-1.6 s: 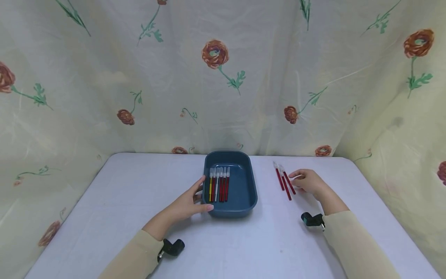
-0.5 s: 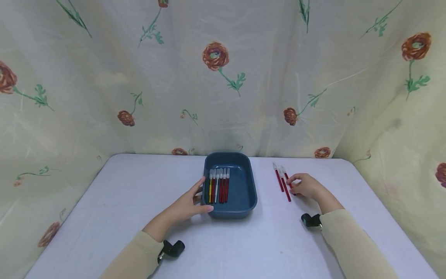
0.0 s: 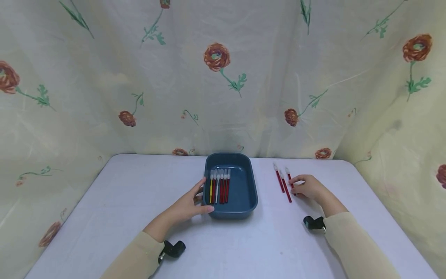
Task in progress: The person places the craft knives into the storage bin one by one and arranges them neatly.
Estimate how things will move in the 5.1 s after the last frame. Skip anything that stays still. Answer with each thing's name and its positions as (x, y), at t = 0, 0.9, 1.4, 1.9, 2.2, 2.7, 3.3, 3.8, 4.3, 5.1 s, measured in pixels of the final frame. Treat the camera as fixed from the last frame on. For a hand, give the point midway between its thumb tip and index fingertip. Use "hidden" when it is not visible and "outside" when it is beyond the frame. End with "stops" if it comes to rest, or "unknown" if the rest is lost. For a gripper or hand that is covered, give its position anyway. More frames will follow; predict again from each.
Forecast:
red craft knife with clear cap: (291, 181) (279, 171) (257, 170) (241, 173) (238, 176) (233, 182) (231, 184) stops
right hand: (291, 184) (278, 173) (260, 172) (245, 174) (241, 177) (236, 180) (235, 181) (237, 181) (246, 176) (273, 178)

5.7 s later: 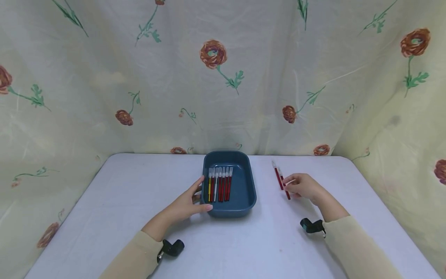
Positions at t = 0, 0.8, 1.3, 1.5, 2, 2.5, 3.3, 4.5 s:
red craft knife with clear cap: (284, 185) (284, 184) (286, 184) (287, 184) (288, 184) (285, 178) (264, 169) (237, 176)
right hand: (284, 183) (285, 186) (286, 188) (287, 188) (287, 187) (284, 181) (265, 171) (239, 175)

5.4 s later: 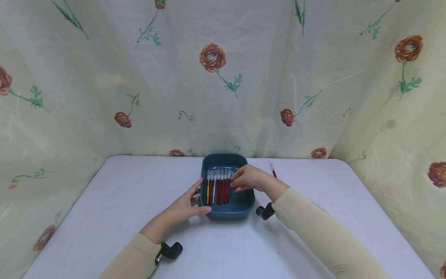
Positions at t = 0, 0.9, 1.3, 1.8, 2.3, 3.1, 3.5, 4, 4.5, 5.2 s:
red craft knife with clear cap: (233, 182) (240, 190) stops
right hand: (236, 180) (242, 175) (253, 170) (267, 171) (273, 175) (276, 180) (276, 181) (277, 181) (277, 181) (274, 179)

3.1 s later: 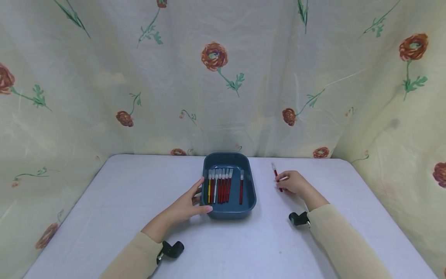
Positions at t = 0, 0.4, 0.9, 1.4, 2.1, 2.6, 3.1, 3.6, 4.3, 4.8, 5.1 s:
red craft knife with clear cap: (277, 177) (277, 177) (278, 178) (280, 178) (276, 177) (270, 175) (257, 175) (246, 174) (238, 180) (235, 183) (233, 183)
right hand: (278, 180) (277, 181) (278, 180) (279, 180) (276, 178) (270, 176) (259, 176) (248, 177) (239, 178) stops

